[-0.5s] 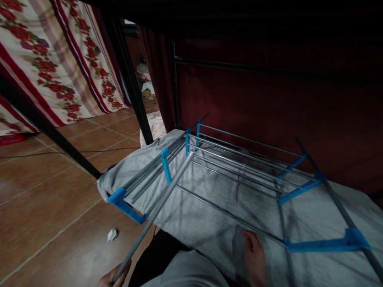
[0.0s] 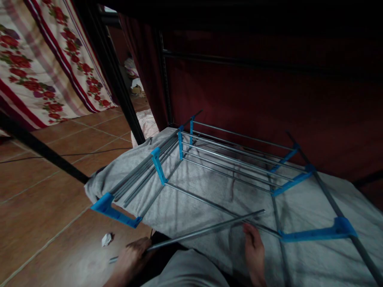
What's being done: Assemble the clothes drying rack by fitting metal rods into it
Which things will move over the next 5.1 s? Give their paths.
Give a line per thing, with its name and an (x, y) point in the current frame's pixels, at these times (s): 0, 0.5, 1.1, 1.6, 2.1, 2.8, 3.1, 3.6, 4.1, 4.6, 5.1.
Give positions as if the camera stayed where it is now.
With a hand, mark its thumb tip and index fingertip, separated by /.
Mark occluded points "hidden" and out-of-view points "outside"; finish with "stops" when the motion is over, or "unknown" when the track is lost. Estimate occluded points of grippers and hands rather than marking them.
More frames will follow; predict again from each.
grey metal rod: (191, 235) (199, 230) (210, 223) (208, 215) (203, 211) (207, 203) (213, 205) (223, 209) (226, 212) (227, 212) (231, 212)
left hand: (152, 247)/(147, 255) (162, 230)/(160, 234) (178, 220)/(178, 221) (180, 209)/(182, 208) (183, 210)/(188, 206) (183, 202)/(187, 198) (184, 202)/(188, 199) (181, 205)/(184, 202) (181, 207)/(184, 204) (180, 206)/(184, 204) (179, 204)/(180, 202)

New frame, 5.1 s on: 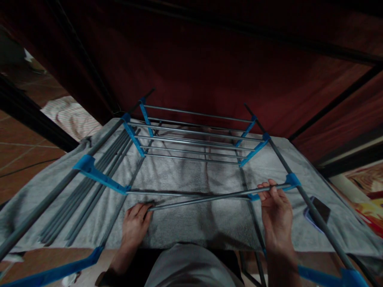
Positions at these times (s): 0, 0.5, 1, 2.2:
grey metal rod: (206, 199) (209, 197) (205, 195) (201, 188)
left hand: (150, 210)/(152, 206) (141, 208)/(142, 203) (134, 204)/(129, 199) (107, 190)/(109, 181)

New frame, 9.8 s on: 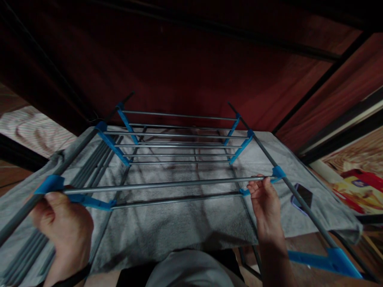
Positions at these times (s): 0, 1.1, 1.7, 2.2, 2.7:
right hand: (266, 177)/(260, 179) (250, 189)/(254, 185) (242, 196)/(245, 191) (241, 195)/(244, 190) (245, 194)/(244, 193)

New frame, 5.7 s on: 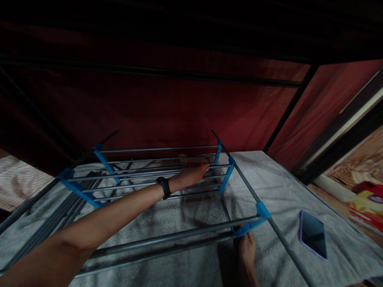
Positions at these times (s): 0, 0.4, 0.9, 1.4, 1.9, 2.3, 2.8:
left hand: (208, 170)/(208, 169) (208, 172)/(209, 170) (196, 173)/(201, 171) (163, 177)/(168, 178) (131, 181)/(137, 181) (108, 184)/(120, 169) (77, 193)/(90, 169)

